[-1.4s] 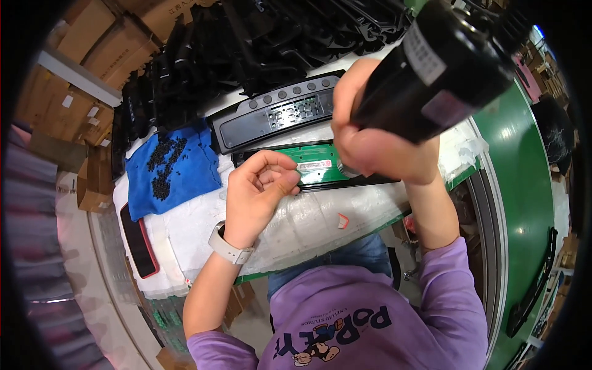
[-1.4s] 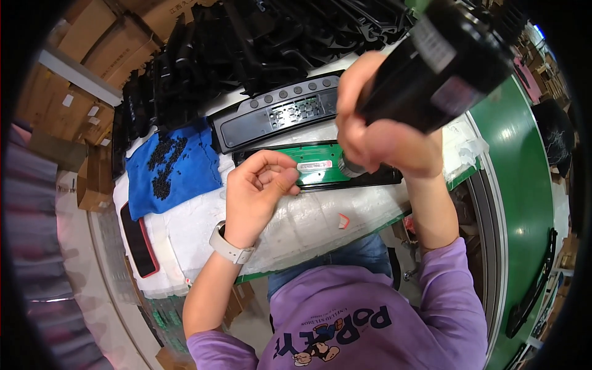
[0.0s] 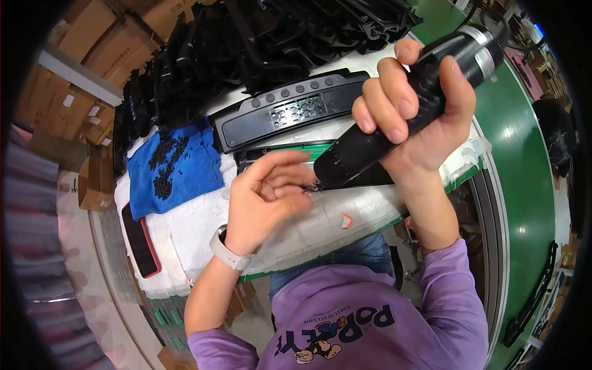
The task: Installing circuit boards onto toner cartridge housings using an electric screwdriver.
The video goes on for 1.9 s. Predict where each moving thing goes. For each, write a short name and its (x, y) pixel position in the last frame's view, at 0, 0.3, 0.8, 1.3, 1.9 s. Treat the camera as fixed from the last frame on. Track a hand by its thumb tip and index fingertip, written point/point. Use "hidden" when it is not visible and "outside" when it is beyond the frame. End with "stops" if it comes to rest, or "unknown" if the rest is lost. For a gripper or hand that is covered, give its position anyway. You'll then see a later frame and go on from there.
black electric screwdriver: (407, 106) (444, 69) (409, 57) (496, 99) (424, 86)
left hand: (315, 194)/(310, 171) (311, 198)/(305, 155) (310, 194)/(306, 155) (316, 197)/(308, 159) (315, 197)/(304, 163)
right hand: (451, 60)/(416, 45) (439, 55)/(399, 43) (374, 63)/(376, 73) (483, 108)/(450, 67) (344, 95)/(340, 60)

